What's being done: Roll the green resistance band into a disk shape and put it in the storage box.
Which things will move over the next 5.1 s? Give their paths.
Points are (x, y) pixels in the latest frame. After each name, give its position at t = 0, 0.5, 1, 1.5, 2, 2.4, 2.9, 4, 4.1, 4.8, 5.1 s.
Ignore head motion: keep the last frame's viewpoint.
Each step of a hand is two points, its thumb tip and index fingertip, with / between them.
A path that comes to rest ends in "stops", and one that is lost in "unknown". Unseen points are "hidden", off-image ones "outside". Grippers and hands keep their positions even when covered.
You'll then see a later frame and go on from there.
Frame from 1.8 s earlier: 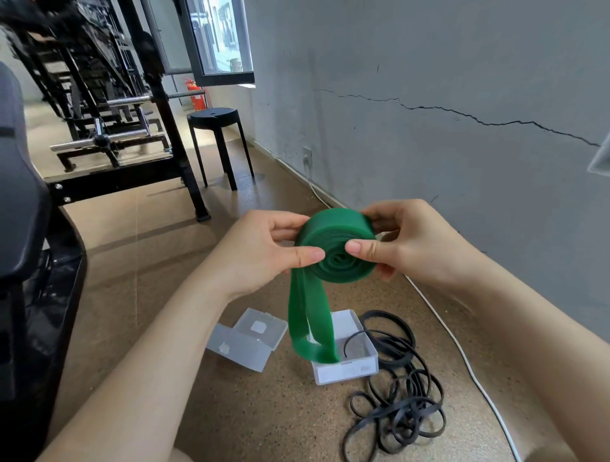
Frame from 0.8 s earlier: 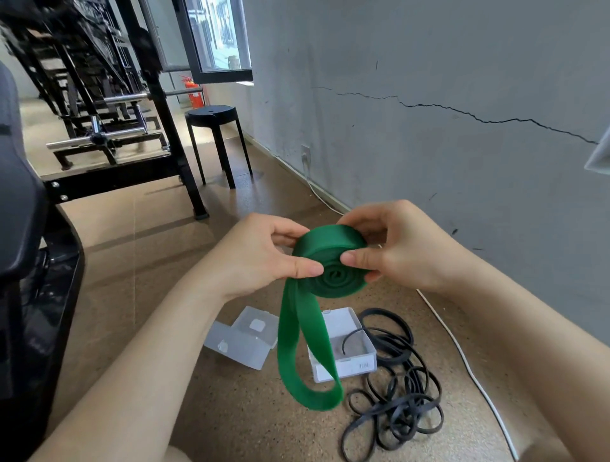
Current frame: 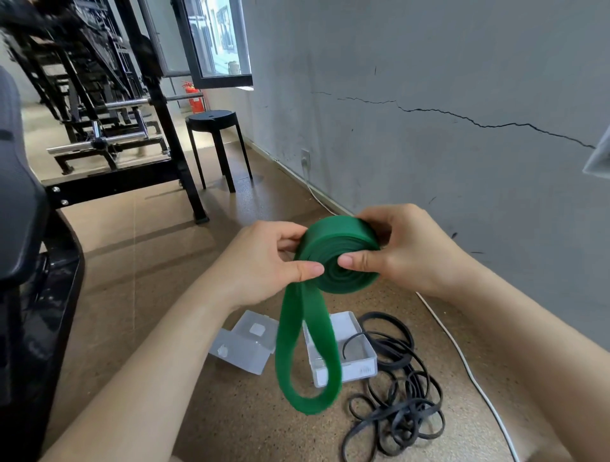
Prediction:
green resistance band: (334, 262) (329, 284) (336, 269) (329, 289) (332, 276) (332, 273) (326, 277) (333, 283) (330, 288) (337, 291) (340, 288)
left hand: (324, 268)/(328, 237) (321, 280)/(327, 261) (325, 279)/(330, 240) (330, 282)/(333, 261) (323, 272)/(329, 247) (321, 278)/(327, 239) (322, 276)/(321, 258) (325, 281)/(329, 257) (327, 284)/(330, 261) (340, 289)/(337, 260) (326, 291)/(328, 243)
right hand: (334, 260)/(343, 237) (319, 285)/(326, 261) (343, 258)/(343, 236) (321, 296)/(335, 266) (329, 285)/(345, 253) (330, 281)/(343, 247) (324, 284)/(332, 255) (333, 291)/(331, 262) (322, 302)/(329, 268) (338, 294)/(339, 268) (335, 291)/(342, 273)

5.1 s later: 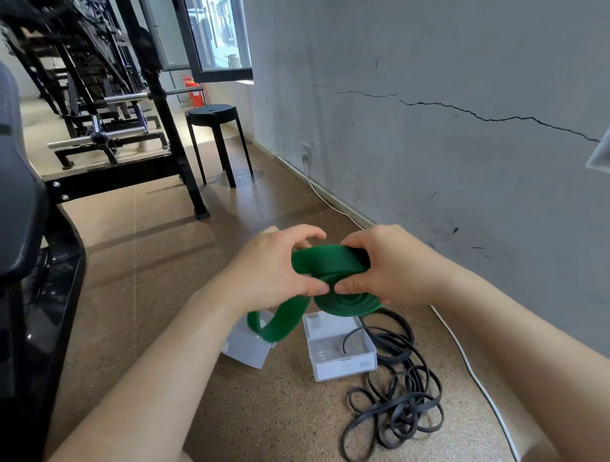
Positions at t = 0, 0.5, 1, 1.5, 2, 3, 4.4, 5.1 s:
green resistance band: (340, 282) (371, 266) (365, 267) (357, 283) (337, 300) (340, 276) (319, 279) (336, 230)
left hand: (326, 285)/(328, 237) (276, 261)/(285, 254) (260, 241)/(269, 244) (358, 290)/(352, 250) (327, 250)/(338, 239) (325, 257)/(328, 237) (331, 263)/(314, 243) (307, 235)/(302, 201)
right hand: (335, 286)/(341, 267) (374, 262)/(374, 253) (367, 264)/(364, 252) (347, 281)/(347, 264) (329, 302)/(331, 275) (334, 261)/(333, 247) (331, 268)/(329, 250) (357, 222)/(354, 218)

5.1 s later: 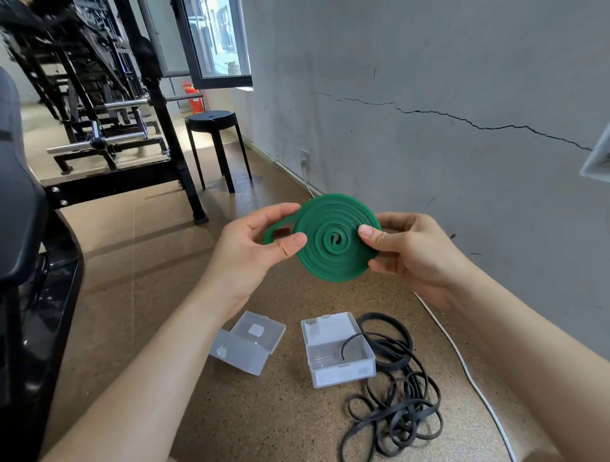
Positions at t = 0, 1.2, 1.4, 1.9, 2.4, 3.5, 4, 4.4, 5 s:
green resistance band: (335, 238) (318, 267) (312, 275) (278, 278) (251, 327) (315, 378) (302, 371) (284, 378) (298, 385)
translucent hinged plastic box: (247, 342) (247, 342) (247, 342) (247, 342) (247, 342) (259, 337) (254, 373) (256, 378) (264, 408)
left hand: (306, 243)/(301, 209) (306, 275)/(311, 215) (302, 277)/(314, 232) (286, 277)/(290, 233) (250, 286)/(261, 300) (238, 337)/(246, 339) (242, 420)/(255, 412) (243, 351)/(239, 329) (222, 429)/(238, 399)
right hand: (355, 230)/(352, 226) (328, 244)/(327, 227) (307, 286)/(324, 242) (274, 317)/(283, 238) (238, 354)/(255, 292) (315, 377)/(314, 373) (291, 381)/(311, 351) (276, 388)/(290, 356) (287, 398)/(302, 363)

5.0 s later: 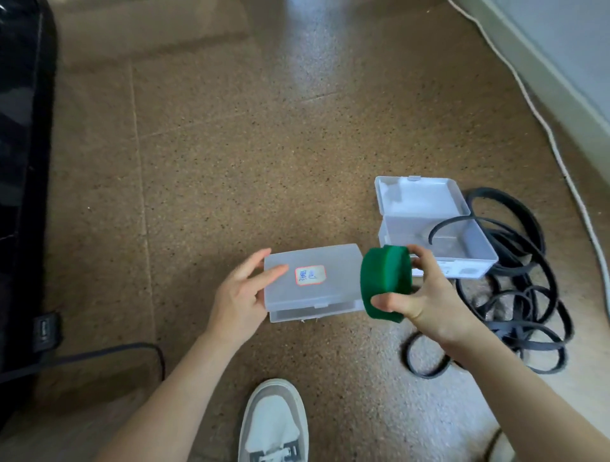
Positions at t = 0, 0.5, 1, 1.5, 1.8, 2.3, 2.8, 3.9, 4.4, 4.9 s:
green resistance band: (386, 282) (427, 256) (405, 334) (476, 247) (520, 217) (478, 220) (384, 273) hidden hidden hidden
white hinged storage box: (431, 227) (431, 227) (431, 227) (395, 244) (401, 231) (376, 255) (371, 251) (390, 275) (383, 261) (387, 240)
translucent hinged plastic box: (315, 282) (277, 234) (277, 231) (264, 214) stops
left hand: (259, 296)/(283, 269) (230, 253)/(237, 209) (334, 240)/(331, 235) (364, 229)/(352, 238) (366, 242)/(382, 230) (347, 266)/(357, 250) (349, 270)/(351, 248) (400, 325)/(400, 282) (360, 280)/(370, 258) (377, 222)/(364, 197)
right hand: (372, 303)/(392, 248) (421, 268)/(426, 228) (410, 357)/(389, 298) (490, 254)/(460, 226) (538, 215)/(491, 213) (472, 216)/(487, 201) (369, 286)/(404, 250) (422, 278)/(434, 246) (411, 284)/(433, 266) (434, 257)/(431, 256)

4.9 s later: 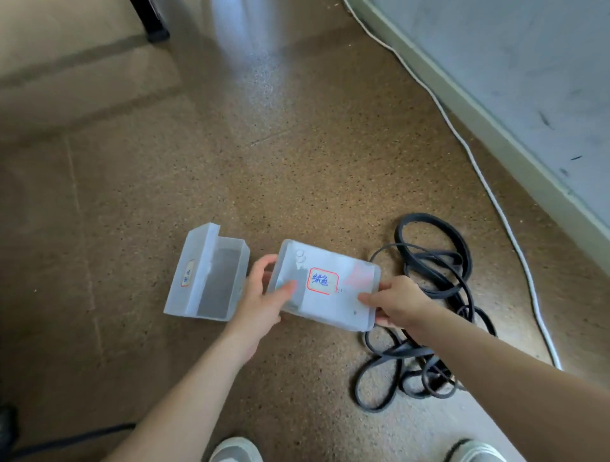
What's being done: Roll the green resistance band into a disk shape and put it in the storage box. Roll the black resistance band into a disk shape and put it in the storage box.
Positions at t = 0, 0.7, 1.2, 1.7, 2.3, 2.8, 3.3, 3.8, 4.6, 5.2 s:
white hinged storage box: (324, 285) (404, 101) (395, 105) (418, 81) (415, 88) stops
black resistance band: (429, 310) (429, 310) (429, 310) (429, 310) (429, 310) (429, 310) (415, 313) (417, 234) hidden (557, 283)
left hand: (297, 283)/(284, 258) (406, 64)/(379, 101) (400, 94)/(373, 103) (423, 85)/(404, 81) (367, 86)/(389, 89) (323, 337)/(346, 296) (413, 374)/(408, 322) (375, 252)/(378, 259) unknown
right hand: (360, 302)/(362, 298) (441, 87)/(437, 118) (409, 110)/(409, 100) (427, 98)/(424, 93) (507, 100)/(492, 101) (553, 360)/(537, 315) (422, 335)/(441, 304) (469, 227)/(461, 220) unknown

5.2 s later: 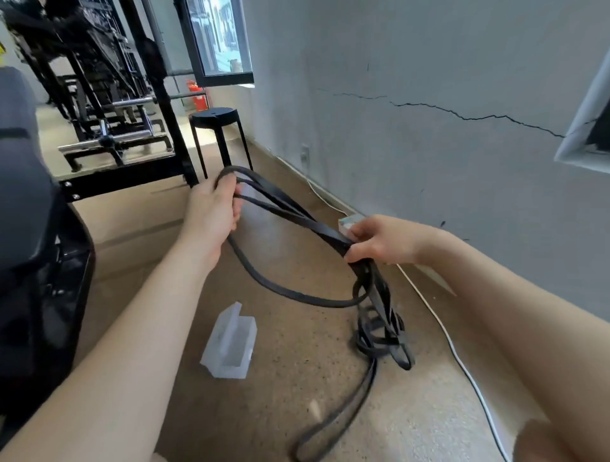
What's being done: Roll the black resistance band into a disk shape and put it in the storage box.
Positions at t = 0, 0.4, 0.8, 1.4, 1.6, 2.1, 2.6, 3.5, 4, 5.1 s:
black resistance band: (334, 257) (326, 245) (328, 238) (357, 274) (373, 259) (310, 296) (347, 266) (333, 275) (355, 280) (361, 286)
left hand: (230, 175)/(241, 192) (221, 187)/(230, 197) (225, 217)/(229, 209) (355, 286)/(358, 288) (339, 272)/(335, 291) (297, 216)/(304, 215) (322, 250)/(338, 229) (321, 220)/(316, 213) (365, 246)/(372, 221) (364, 246)/(368, 221)
right hand: (342, 257)/(353, 260) (352, 236)/(352, 231) (344, 226)/(343, 231) (380, 205)/(377, 199) (403, 209)/(401, 207) (306, 279)/(307, 287) (331, 226)/(324, 212) (318, 226)/(338, 207) (371, 235)/(374, 219) (355, 233)/(369, 228)

